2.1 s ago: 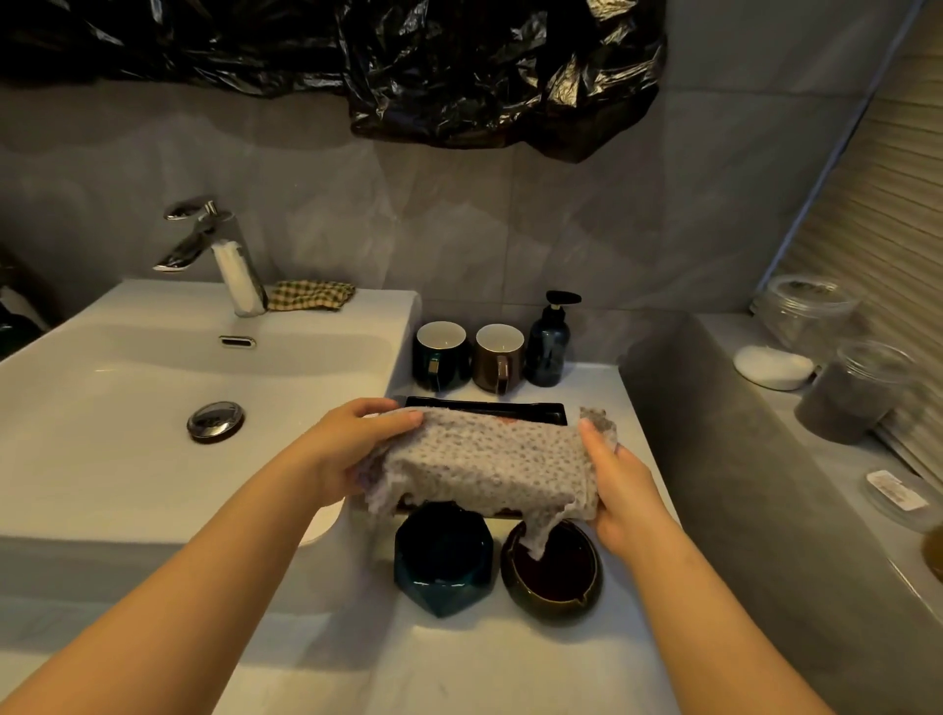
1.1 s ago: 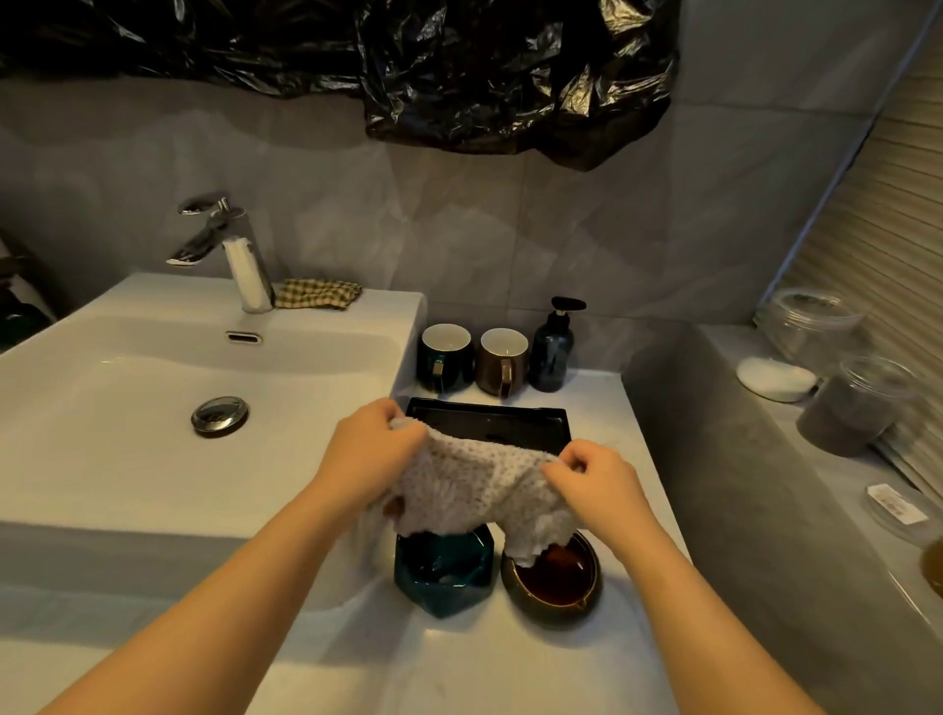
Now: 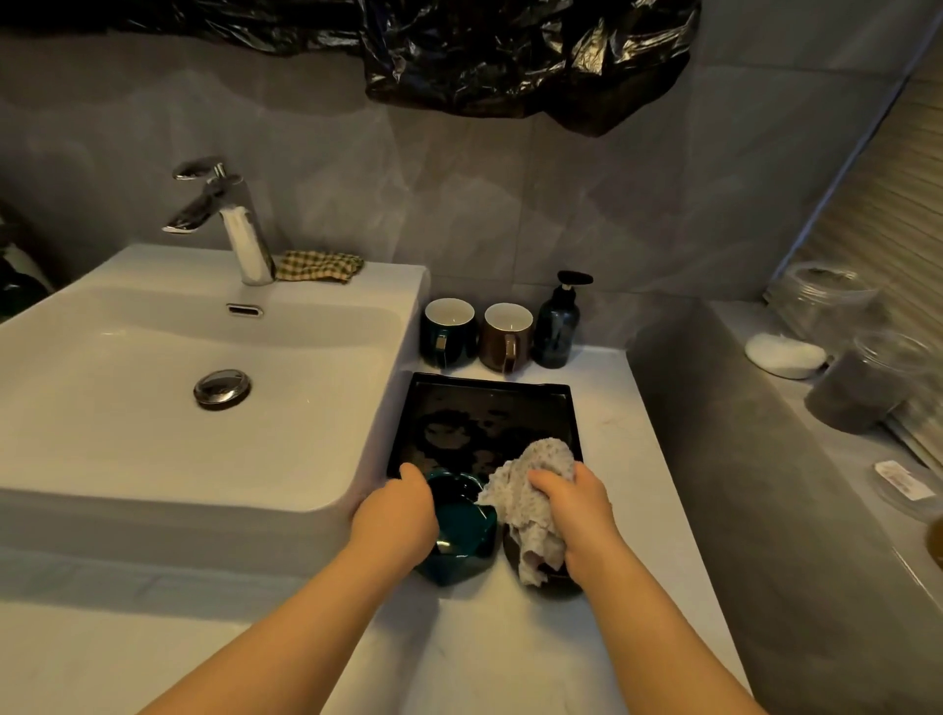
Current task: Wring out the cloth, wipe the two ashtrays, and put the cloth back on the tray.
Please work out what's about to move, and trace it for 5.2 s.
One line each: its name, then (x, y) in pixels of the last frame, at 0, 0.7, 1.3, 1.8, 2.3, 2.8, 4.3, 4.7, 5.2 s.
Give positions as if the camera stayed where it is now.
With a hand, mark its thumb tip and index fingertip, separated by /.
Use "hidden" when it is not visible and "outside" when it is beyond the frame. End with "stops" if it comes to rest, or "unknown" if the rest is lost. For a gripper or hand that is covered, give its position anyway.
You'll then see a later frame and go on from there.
white speckled cloth: (528, 501) (532, 439) (396, 395) (405, 400) (499, 378) (529, 375) (511, 402) (518, 416) (492, 404)
teal faceted ashtray: (458, 528) (466, 452) (281, 333) (281, 327) (432, 387) (476, 396) (480, 372) (487, 384) (463, 377)
left hand: (413, 501)/(408, 491) (446, 458)/(439, 448) (312, 359)/(285, 283) (300, 401)/(308, 310) (425, 412)/(399, 371) (467, 412)/(446, 373) (467, 394)/(443, 372) (461, 394)/(444, 367) (443, 409)/(443, 371)
right hand: (530, 472)/(534, 462) (517, 419)/(519, 405) (413, 319)/(398, 340) (447, 337)/(413, 361) (480, 379)/(492, 344) (539, 368)/(540, 330) (501, 413)/(554, 358) (511, 415)/(558, 375) (478, 426)/(521, 355)

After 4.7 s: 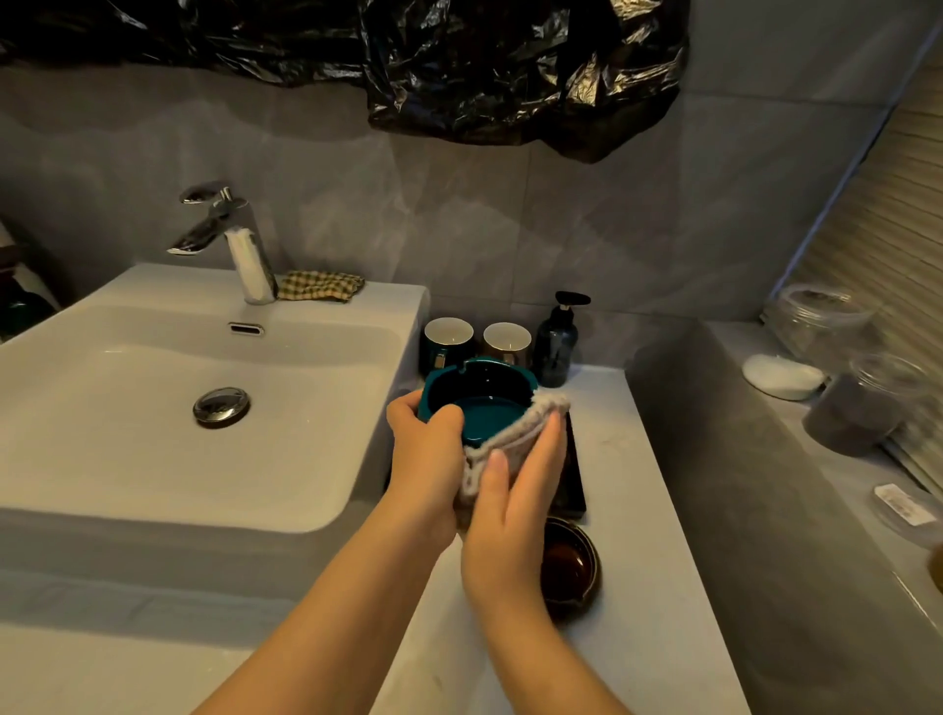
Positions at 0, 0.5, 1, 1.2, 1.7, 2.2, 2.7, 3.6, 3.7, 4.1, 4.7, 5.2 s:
white speckled cloth: (513, 438) (486, 427) (514, 439) (518, 459) (482, 446) (471, 442) (520, 435) (521, 453) (491, 461) (511, 448) (473, 436) (487, 442)
teal faceted ashtray: (479, 408) (456, 401) (467, 440) (464, 457) (458, 409) (448, 399) (474, 427) (493, 427) (479, 412) (461, 438) (441, 432) (451, 456)
left hand: (457, 416)/(440, 388) (439, 430)/(440, 391) (441, 438)/(463, 395) (439, 428)/(468, 393) (439, 433)/(428, 408) (429, 440)/(433, 406) (444, 441)/(448, 383) (469, 405)/(444, 384) (467, 407)/(447, 379) (433, 433)/(454, 385) (424, 441)/(444, 397) (430, 452)/(450, 408)
right hand: (506, 437)/(552, 397) (471, 449)/(515, 378) (521, 410)/(519, 367) (505, 417)/(486, 393) (451, 472)/(521, 406) (450, 452)/(517, 385) (526, 383)/(506, 371) (531, 426)/(552, 391) (503, 422)/(544, 383) (511, 398)/(498, 379) (477, 406)/(490, 351) (486, 390)/(483, 360)

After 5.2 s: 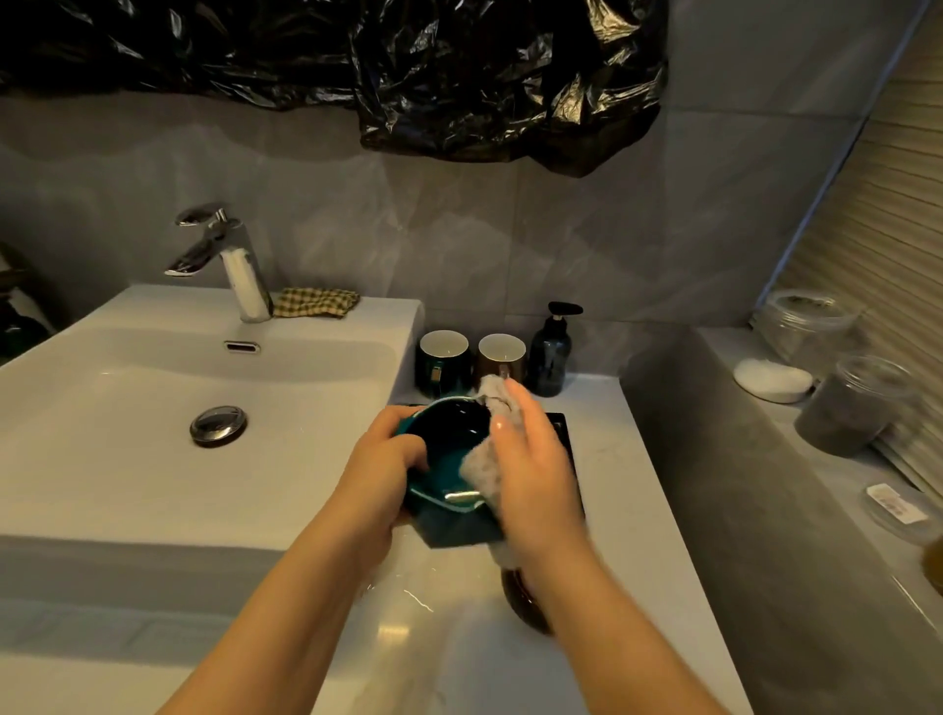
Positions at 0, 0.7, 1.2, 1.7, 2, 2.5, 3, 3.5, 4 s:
white speckled cloth: (485, 454) (522, 433) (521, 432) (460, 455) (467, 449) (477, 456) (484, 461) (484, 427) (487, 419)
teal faceted ashtray: (449, 469) (469, 458) (457, 491) (423, 486) (426, 486) (435, 494) (442, 479) (429, 462) (425, 455)
left hand: (428, 466)/(447, 421) (457, 428)/(452, 376) (426, 435)/(487, 447) (416, 419)/(474, 438) (427, 425)/(475, 431) (439, 434)/(483, 440) (443, 424)/(482, 418) (436, 412)/(477, 414) (427, 392)/(476, 398)
right hand: (482, 403)/(479, 372) (501, 421)/(484, 391) (557, 390)/(540, 402) (407, 533)/(431, 526) (405, 529)/(438, 475) (415, 550)/(437, 488) (522, 372)/(420, 425) (410, 500)/(407, 449) (398, 521)/(411, 422)

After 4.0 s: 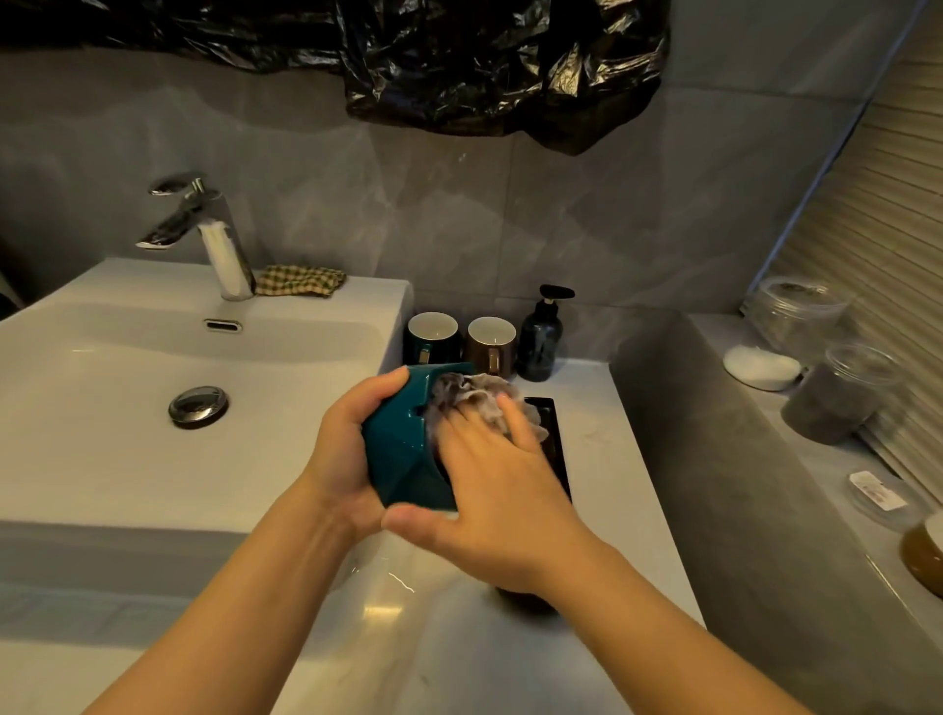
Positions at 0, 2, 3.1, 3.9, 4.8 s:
white speckled cloth: (474, 402) (458, 398) (495, 442) (486, 406) (466, 371)
teal faceted ashtray: (410, 439) (460, 488) (450, 439) (458, 461) (457, 465)
left hand: (413, 374)/(464, 382) (449, 408)/(474, 426) (427, 359)/(459, 376) (441, 383)/(467, 391) unknown
right hand: (379, 508)/(396, 405) (461, 383)/(444, 415) (503, 408)/(470, 405) (469, 370)/(443, 380) (418, 417)/(389, 387)

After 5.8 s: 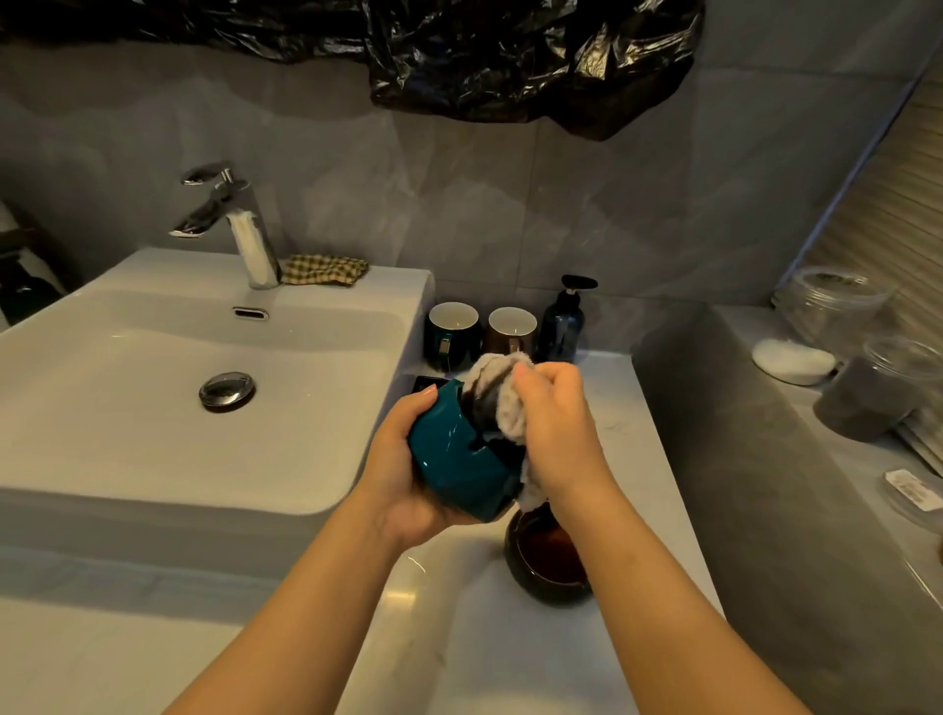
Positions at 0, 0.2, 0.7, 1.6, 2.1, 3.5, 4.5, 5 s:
white speckled cloth: (501, 401) (473, 402) (484, 400) (482, 438) (478, 446) (504, 409) (516, 442) (521, 446)
teal faceted ashtray: (463, 454) (456, 458) (438, 443) (464, 442) (450, 461) (470, 427) (454, 418) (446, 419)
left hand: (453, 396)/(498, 410) (452, 392)/(497, 405) (447, 386)/(490, 404) (475, 415)/(476, 402) (459, 425)/(448, 391) (459, 432)/(450, 431) (476, 442)/(468, 435) (457, 442)/(452, 430)
right hand: (508, 360)/(503, 371) (475, 371)/(462, 388) (408, 469)/(416, 411) (428, 515)/(460, 484) (490, 434)/(470, 397) (502, 415)/(506, 415) (515, 435)/(515, 446) (526, 440)/(534, 432)

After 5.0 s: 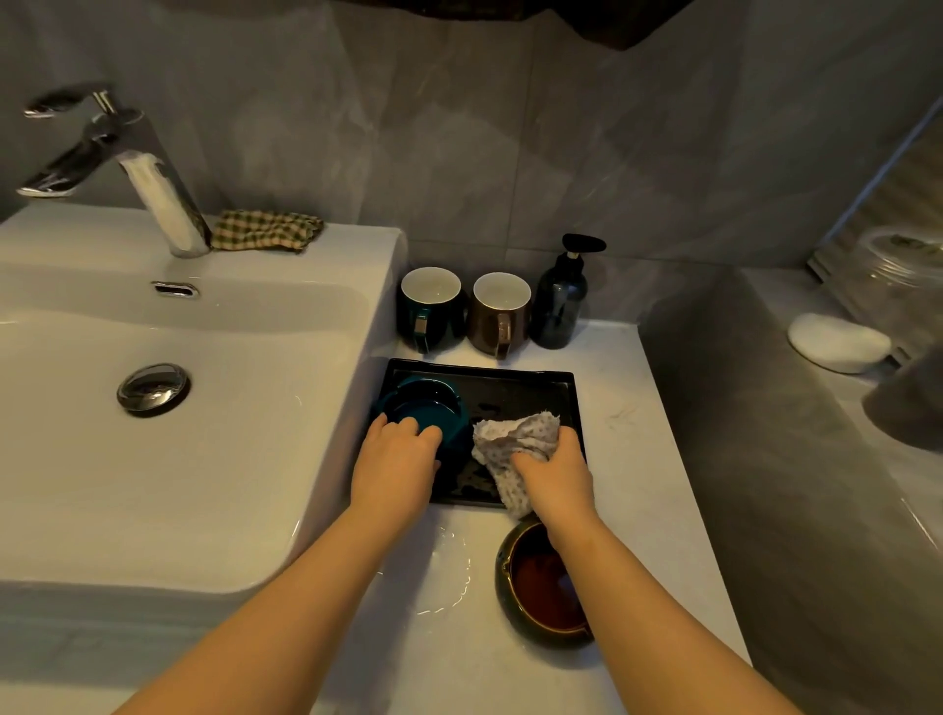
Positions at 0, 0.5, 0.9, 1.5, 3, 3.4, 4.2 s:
white speckled cloth: (513, 450) (617, 480) (606, 500) (418, 355) (447, 397) (508, 402) (514, 429)
round brown ashtray: (545, 584) (554, 573) (534, 541) (309, 346) (471, 502) (458, 402) (472, 443)
left hand: (437, 446)/(432, 429) (536, 522)/(511, 487) (506, 531)/(501, 510) (287, 395)/(251, 337) (442, 472)/(445, 456) (431, 423)/(409, 399) (461, 465)/(445, 428)
right hand: (519, 444)/(529, 431) (616, 496)/(633, 480) (588, 511)/(609, 492) (399, 347)/(433, 326) (449, 414)/(449, 377) (482, 399)/(463, 422) (507, 426)/(514, 421)

